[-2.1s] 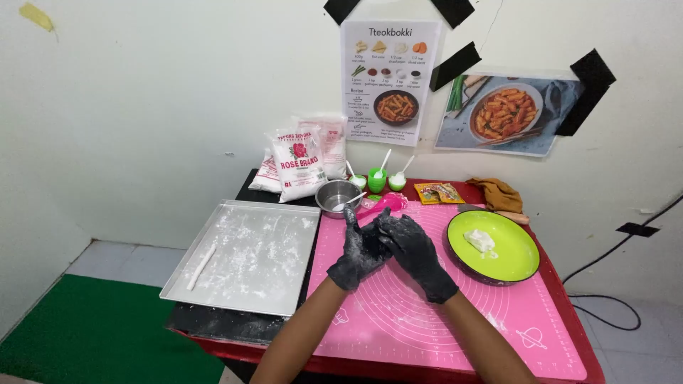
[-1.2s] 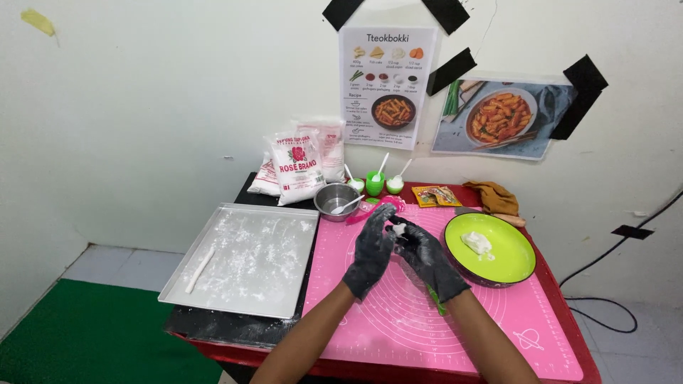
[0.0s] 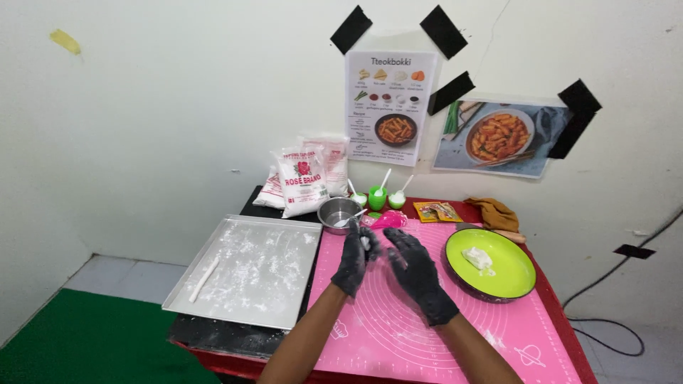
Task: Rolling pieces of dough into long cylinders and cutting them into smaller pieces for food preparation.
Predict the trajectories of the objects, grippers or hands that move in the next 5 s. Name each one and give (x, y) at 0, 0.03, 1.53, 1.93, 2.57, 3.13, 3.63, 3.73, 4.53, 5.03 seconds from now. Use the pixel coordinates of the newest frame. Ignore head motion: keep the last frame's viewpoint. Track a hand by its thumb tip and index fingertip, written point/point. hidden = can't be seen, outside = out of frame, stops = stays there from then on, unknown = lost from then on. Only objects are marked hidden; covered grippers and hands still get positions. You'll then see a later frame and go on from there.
small piece of white dough: (365, 243) (369, 243) hidden hidden (404, 248) hidden hidden hidden hidden hidden
left hand: (352, 220)/(377, 242) (350, 219)/(378, 238) (360, 219)/(373, 237) (354, 222)/(388, 220) (397, 240)/(397, 220) (378, 233)/(368, 217) (354, 221)/(393, 221) (353, 222)/(391, 222) (384, 229)/(391, 243) (361, 220)/(393, 224)
right hand: (389, 251)/(383, 232) (386, 252)/(382, 231) (403, 245)/(382, 246) (380, 248)/(379, 231) (408, 237)/(398, 231) (403, 239)/(385, 242) (383, 250)/(381, 235) (398, 242)/(398, 235) (408, 239)/(383, 246) (382, 256)/(379, 228)

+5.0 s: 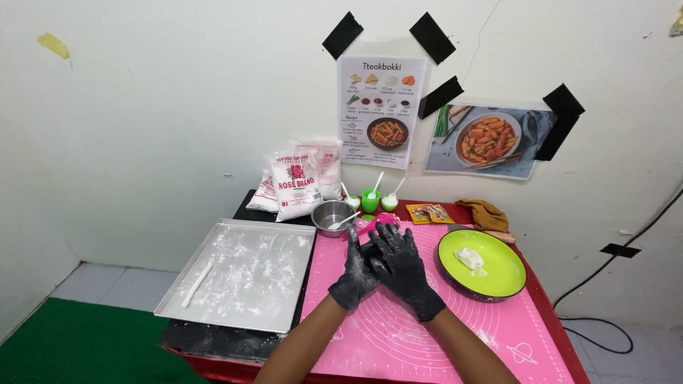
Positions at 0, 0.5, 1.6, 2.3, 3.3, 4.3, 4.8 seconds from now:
left hand: (352, 222)/(383, 225) (345, 224)/(377, 220) (351, 229)/(352, 231) (354, 224)/(381, 223) (348, 220)/(380, 225) (396, 245)/(395, 234) (370, 222)/(380, 215)
right hand: (372, 257)/(369, 230) (415, 235)/(403, 230) (392, 240)/(381, 238) (417, 230)/(407, 233) (378, 252)/(377, 225) (413, 232)/(379, 239) (413, 230)/(391, 230)

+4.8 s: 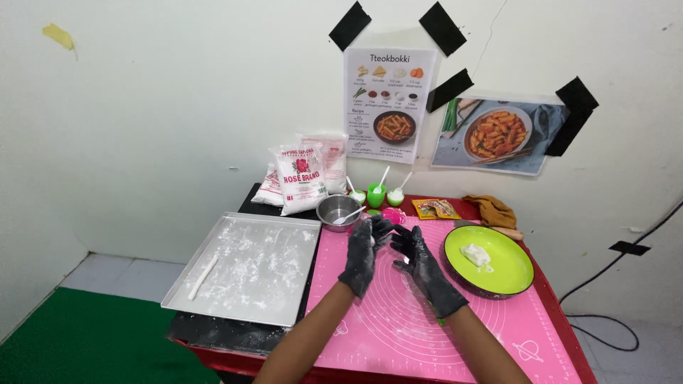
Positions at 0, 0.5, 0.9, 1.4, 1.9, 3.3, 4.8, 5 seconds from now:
small piece of white dough: (372, 241) (387, 253) (390, 252) (401, 249) (410, 246) hidden hidden (405, 248)
left hand: (372, 218)/(383, 212) (378, 226)/(406, 227) (371, 222)/(405, 225) (348, 219)/(380, 217) (397, 237)/(400, 226) (358, 224)/(395, 223) (356, 223)/(384, 220) (400, 246)/(402, 227)
right hand: (416, 227)/(394, 227) (412, 226)/(404, 220) (418, 230)/(416, 219) (412, 234)/(408, 219) (423, 232)/(412, 245) (421, 234)/(417, 239) (408, 244)/(411, 246) (423, 232)/(407, 237)

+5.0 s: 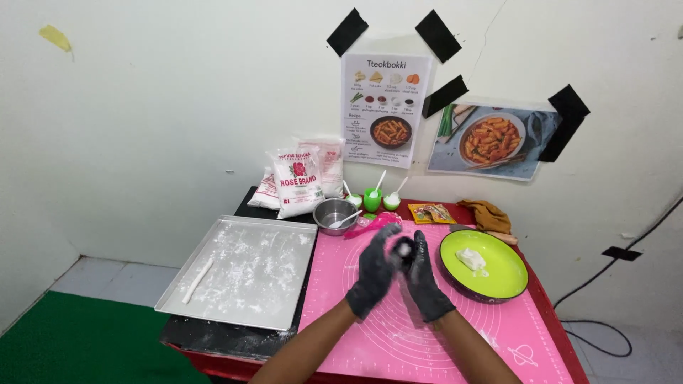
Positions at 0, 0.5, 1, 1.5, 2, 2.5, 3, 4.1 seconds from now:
left hand: (398, 248)/(400, 228) (361, 224)/(370, 237) (354, 226)/(384, 230) (403, 242)/(399, 233) (366, 224)/(375, 246) (353, 226)/(388, 223) (398, 247)/(402, 229) (344, 223)/(379, 219)
right hand: (421, 234)/(405, 238) (409, 235)/(383, 244) (375, 254)/(371, 232) (418, 227)/(394, 232) (398, 239)/(380, 254) (372, 251)/(370, 243) (415, 226)/(402, 234) (390, 240)/(387, 233)

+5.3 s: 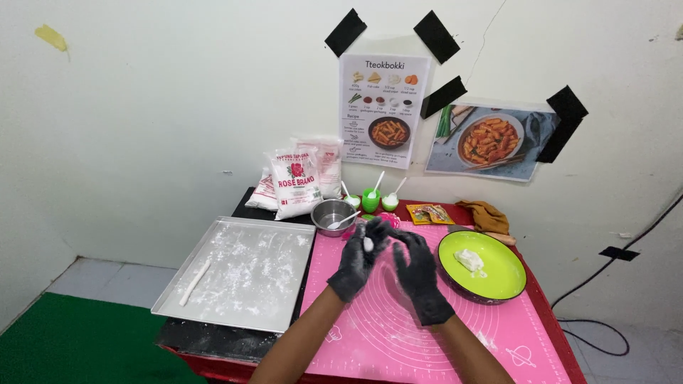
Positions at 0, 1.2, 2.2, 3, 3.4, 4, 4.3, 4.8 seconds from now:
small piece of white dough: (368, 244) (401, 243) hidden hidden (372, 243) (390, 244) (399, 245) hidden
left hand: (362, 223)/(379, 218) (385, 234)/(385, 221) (353, 226)/(388, 229) (399, 245)/(400, 232) (371, 227)/(380, 231) (350, 227)/(387, 225) (381, 232)/(390, 221) (377, 234)/(379, 246)
right hand: (392, 243)/(388, 233) (404, 234)/(393, 229) (379, 255)/(379, 235) (399, 246)/(397, 241) (391, 249)/(391, 242) (426, 232)/(422, 241) (402, 240)/(394, 229) (390, 249)/(378, 252)

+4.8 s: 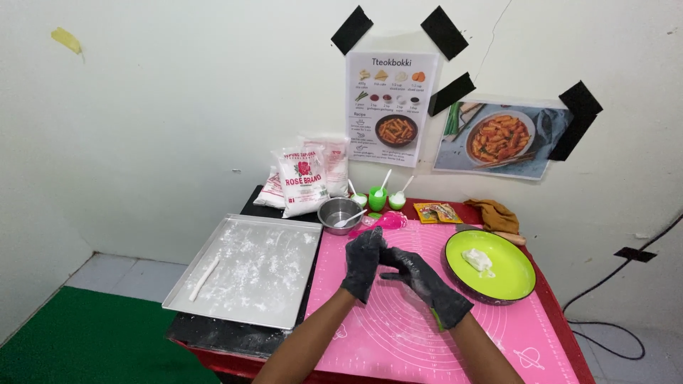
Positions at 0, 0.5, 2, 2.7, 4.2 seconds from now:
small piece of white dough: hidden hidden (402, 254) (378, 258) hidden
left hand: (382, 232)/(384, 244) (351, 220)/(391, 219) (354, 221)/(389, 219) (362, 219)/(394, 215) (365, 227)/(395, 222)
right hand: (395, 247)/(383, 250) (379, 250)/(377, 233) (403, 238)/(393, 237) (372, 258)/(373, 244) (367, 276)/(374, 235)

